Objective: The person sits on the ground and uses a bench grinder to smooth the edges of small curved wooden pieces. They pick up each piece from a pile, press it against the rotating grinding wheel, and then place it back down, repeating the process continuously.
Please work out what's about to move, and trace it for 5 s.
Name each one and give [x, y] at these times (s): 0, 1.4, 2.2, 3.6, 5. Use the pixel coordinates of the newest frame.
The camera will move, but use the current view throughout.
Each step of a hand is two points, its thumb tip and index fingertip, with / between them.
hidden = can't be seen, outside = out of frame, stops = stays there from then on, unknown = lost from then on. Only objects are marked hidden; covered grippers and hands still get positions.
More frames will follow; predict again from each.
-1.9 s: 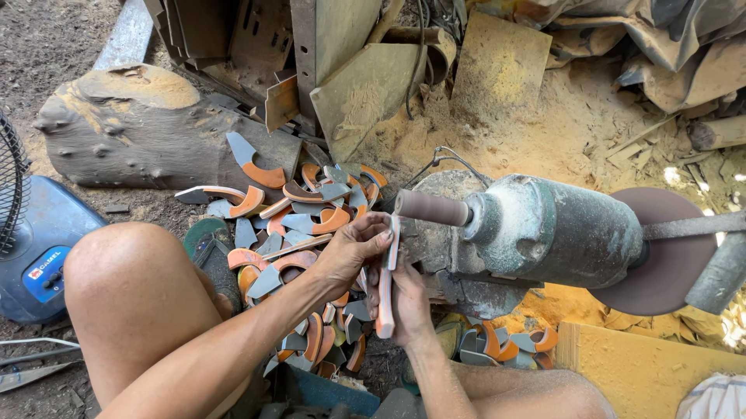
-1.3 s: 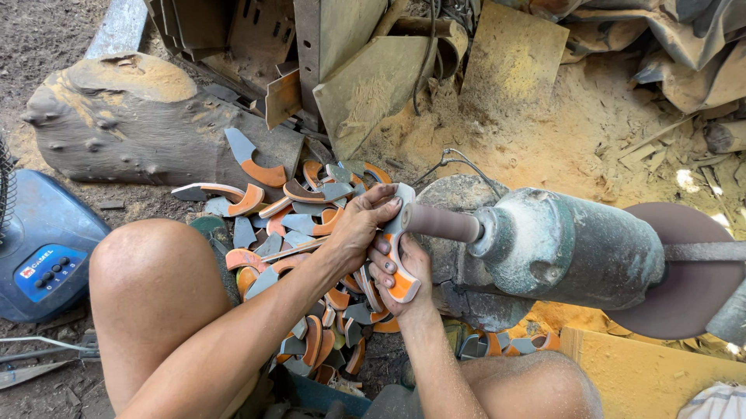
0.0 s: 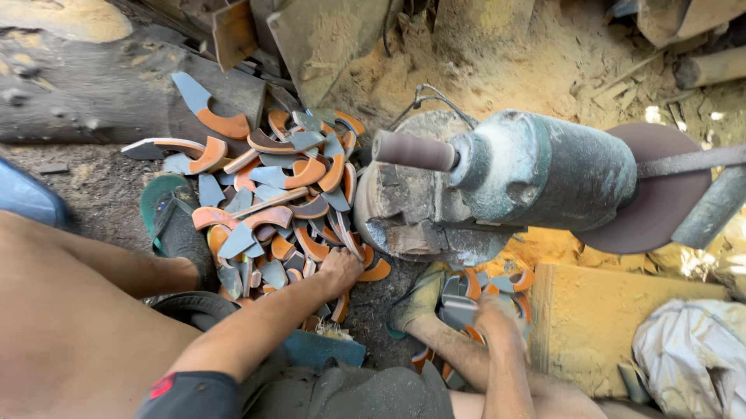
curved orange and grey wooden piece: [346, 237] [370, 206] [377, 196] [386, 137] [375, 208]
left hand: [350, 274]/[349, 268] [366, 183]/[374, 172] [377, 175]/[390, 169] [378, 120]/[384, 124] [381, 187]/[389, 177]
right hand: [463, 311]/[472, 297] [345, 234]/[359, 220] [353, 215]/[357, 225] [369, 184]/[370, 196] [328, 222]/[335, 215]

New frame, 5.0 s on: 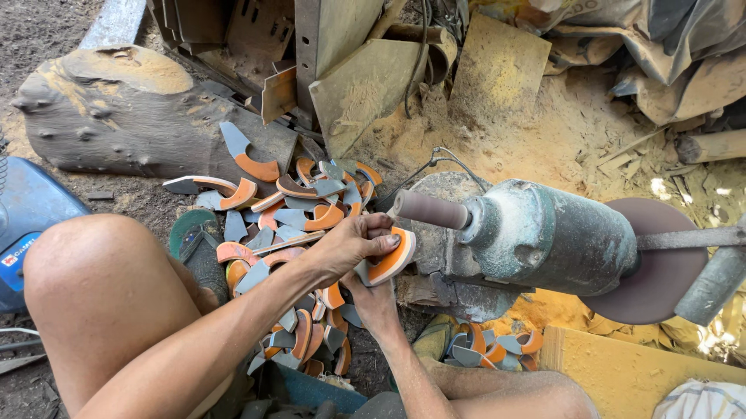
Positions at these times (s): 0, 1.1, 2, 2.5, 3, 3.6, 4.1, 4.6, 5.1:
curved orange and grey wooden piece: [390, 258] [391, 230] [402, 197] [399, 202] [403, 193] [390, 228] [391, 253] [387, 244] [402, 256]
left hand: [397, 238]/[404, 227] [392, 199]/[399, 202] [393, 164]/[400, 170] [390, 164]/[397, 169] [395, 157]/[400, 162] [395, 192]/[399, 191] [394, 226]/[398, 223] [384, 200]/[396, 201] [395, 231]/[415, 221]
right hand: [344, 267]/[349, 259] [354, 260]/[348, 261] [378, 231]/[374, 239] [376, 228]/[372, 229] [375, 222]/[367, 217] [345, 251]/[339, 242] [334, 266]/[333, 258] [398, 258]/[380, 258] [417, 273]/[401, 264]

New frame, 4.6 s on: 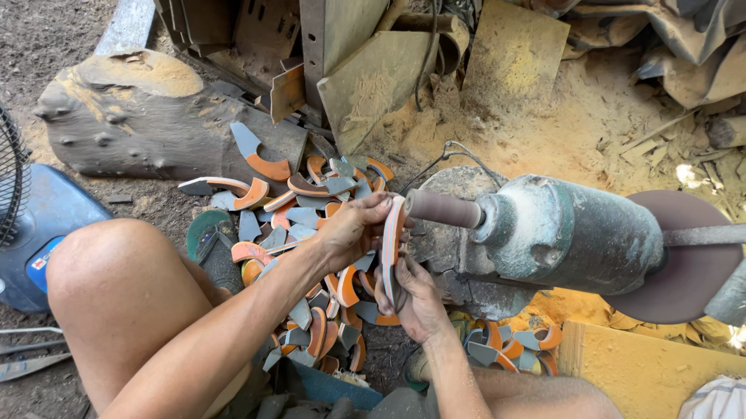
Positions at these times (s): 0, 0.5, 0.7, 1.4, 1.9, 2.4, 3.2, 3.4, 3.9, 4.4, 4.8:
curved orange and grey wooden piece: [392, 248] [408, 260] [407, 258] [408, 224] [415, 197] [411, 215] [418, 222] [418, 230] [416, 250] [417, 265] [408, 272]
left hand: [388, 203]/[401, 204] [399, 236]/[420, 224] [399, 230]/[416, 218] [407, 177]/[409, 179] [410, 157]/[411, 159] [405, 158]/[414, 163] [412, 172]/[415, 169] [410, 186]/[418, 183] [405, 210]/[413, 208] [403, 246]/[424, 234] [403, 256]/[413, 236]
right hand: [403, 263]/[385, 262] [424, 276]/[409, 267] [422, 273]/[406, 263] [420, 233]/[402, 249] [421, 214]/[408, 228] [420, 216]/[407, 226] [430, 227]/[416, 235] [433, 240]/[416, 247] [434, 260]/[420, 265] [437, 282]/[424, 268] [420, 291]/[401, 262]

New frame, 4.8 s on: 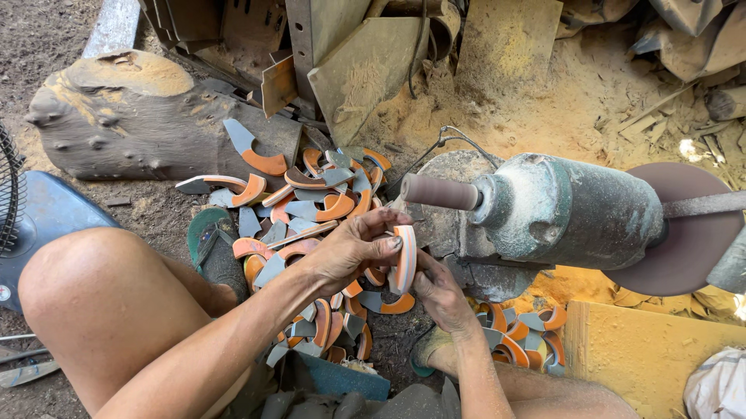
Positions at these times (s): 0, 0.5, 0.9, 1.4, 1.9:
curved orange and grey wooden piece: [404, 260] [396, 262] [395, 252] [398, 251] [379, 252]
left hand: [397, 243]/[408, 224] [392, 222]/[404, 215] [398, 203]/[413, 198] [400, 195]/[413, 186] [384, 207]/[389, 208]
right hand: [417, 278]/[397, 251] [415, 238]/[395, 244] [419, 217]/[394, 229] [419, 206]/[397, 223] [380, 264]/[367, 262]

